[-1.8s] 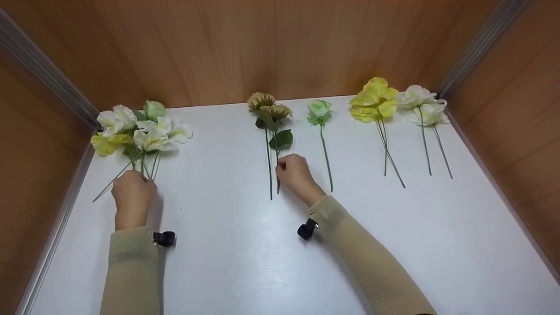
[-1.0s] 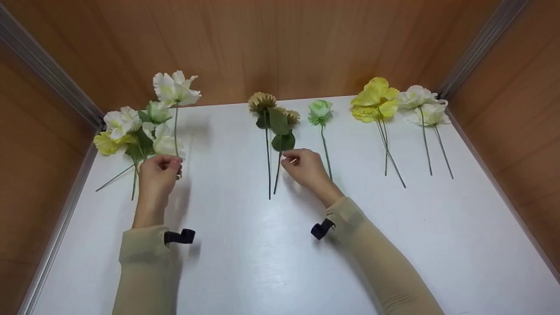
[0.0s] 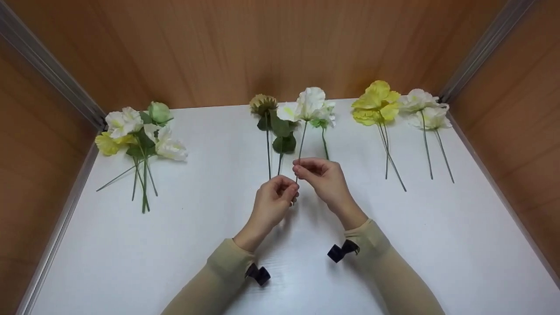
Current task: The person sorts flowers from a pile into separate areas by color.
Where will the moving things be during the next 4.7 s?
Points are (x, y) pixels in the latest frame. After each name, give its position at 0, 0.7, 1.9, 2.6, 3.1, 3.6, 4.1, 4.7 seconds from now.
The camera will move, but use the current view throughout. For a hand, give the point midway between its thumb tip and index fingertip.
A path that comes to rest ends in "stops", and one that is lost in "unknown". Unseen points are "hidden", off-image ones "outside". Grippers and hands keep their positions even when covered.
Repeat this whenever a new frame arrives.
white flower: (305, 117) (293, 111) (379, 90) (438, 90) (430, 99) stops
white flower: (166, 147) (166, 147) (166, 147) (166, 147) (173, 145) (174, 145) (170, 145) (168, 111)
left hand: (294, 188) (295, 191) (180, 165) (110, 178) (120, 177) (115, 176) (111, 182) (169, 165)
right hand: (290, 166) (289, 167) (365, 143) (434, 129) (432, 137) (432, 139) (435, 133) (372, 136)

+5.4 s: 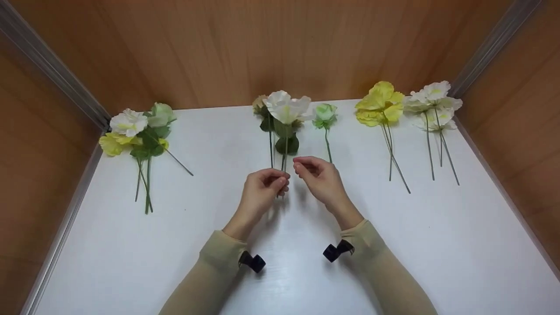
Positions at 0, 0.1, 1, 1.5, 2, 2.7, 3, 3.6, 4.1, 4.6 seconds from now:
white flower: (287, 117) (294, 120) (297, 126) (298, 124) (389, 88) (452, 93) (446, 101) (449, 102) stops
white flower: (130, 125) (130, 125) (130, 125) (130, 125) (130, 125) (130, 125) (132, 125) (132, 124) (134, 116) (202, 102)
left hand: (282, 179) (288, 182) (292, 194) (285, 191) (196, 155) (171, 169) (170, 175) (169, 175) (168, 157) (221, 158)
right hand: (290, 163) (288, 165) (289, 168) (296, 166) (376, 130) (442, 123) (441, 132) (441, 137) (426, 124) (343, 146)

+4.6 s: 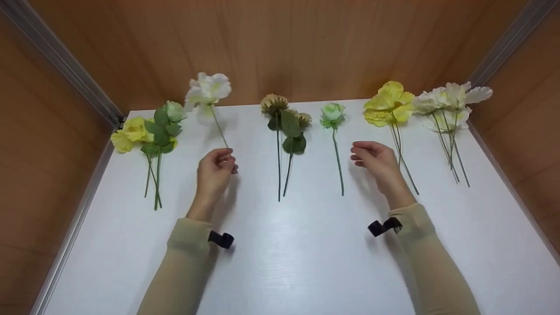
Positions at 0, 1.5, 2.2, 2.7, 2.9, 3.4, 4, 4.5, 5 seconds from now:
white flower: (211, 101) (310, 112) (315, 104) (399, 69) (445, 56) (459, 86) (451, 87) stops
yellow flower: (130, 136) (130, 136) (130, 136) (130, 136) (130, 136) (130, 136) (133, 137) (130, 133) (150, 103)
left hand: (228, 156) (299, 189) (283, 180) (188, 164) (155, 172) (151, 189) (151, 191) (147, 180) (172, 165)
right hand: (351, 146) (298, 161) (309, 154) (395, 116) (432, 104) (452, 123) (450, 132) (447, 138) (443, 134)

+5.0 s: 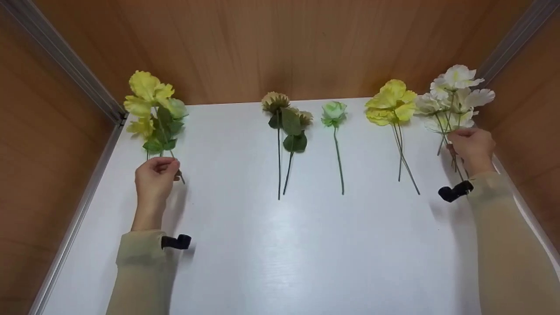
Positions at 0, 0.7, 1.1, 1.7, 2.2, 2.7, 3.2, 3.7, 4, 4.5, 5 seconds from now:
yellow flower: (151, 101) (278, 93) (312, 99) (312, 95) (304, 94) (337, 80) (399, 65) (394, 92) stops
pale green rose with leaves: (164, 136) (164, 136) (164, 136) (164, 136) (164, 136) (164, 136) (164, 136) (164, 136) (164, 136) (165, 135) (173, 128)
left hand: (173, 162) (271, 165) (298, 178) (302, 184) (301, 184) (269, 168) (173, 171) (154, 191) (155, 191) (156, 190) (174, 178)
right hand: (445, 134) (324, 147) (295, 160) (301, 158) (300, 159) (330, 146) (393, 123) (391, 137) stops

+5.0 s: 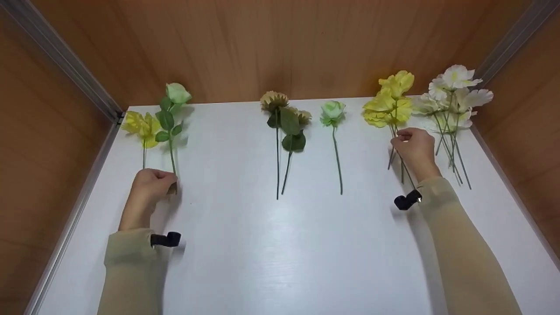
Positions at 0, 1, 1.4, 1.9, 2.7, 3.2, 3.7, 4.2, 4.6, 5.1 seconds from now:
pale green rose with leaves: (170, 127) (293, 110) (311, 118) (312, 113) (325, 106) (346, 113) (339, 121) (339, 122) (340, 122) (344, 124)
yellow flower: (143, 135) (143, 135) (143, 135) (143, 135) (143, 135) (143, 135) (147, 132) (143, 135) (135, 122) (157, 99)
left hand: (171, 179) (282, 181) (297, 189) (300, 190) (281, 174) (166, 154) (137, 174) (139, 179) (141, 167) (164, 148)
right hand: (389, 136) (307, 155) (297, 163) (298, 161) (314, 151) (339, 147) (336, 153) stops

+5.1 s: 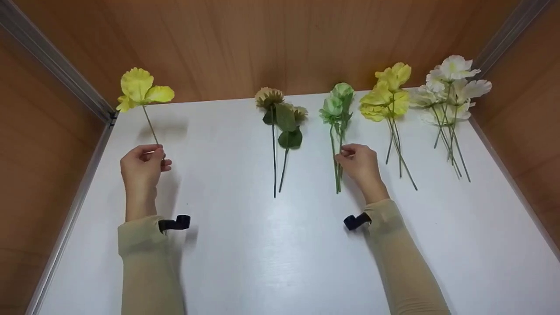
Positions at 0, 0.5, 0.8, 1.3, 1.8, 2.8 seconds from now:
yellow flower: (143, 101) (161, 99) (175, 93) (230, 86) (289, 102) (327, 90)
left hand: (158, 149) (173, 147) (186, 145) (233, 150) (278, 169) (286, 178)
right hand: (335, 152) (334, 155) (331, 158) (336, 150) (302, 149) (313, 144)

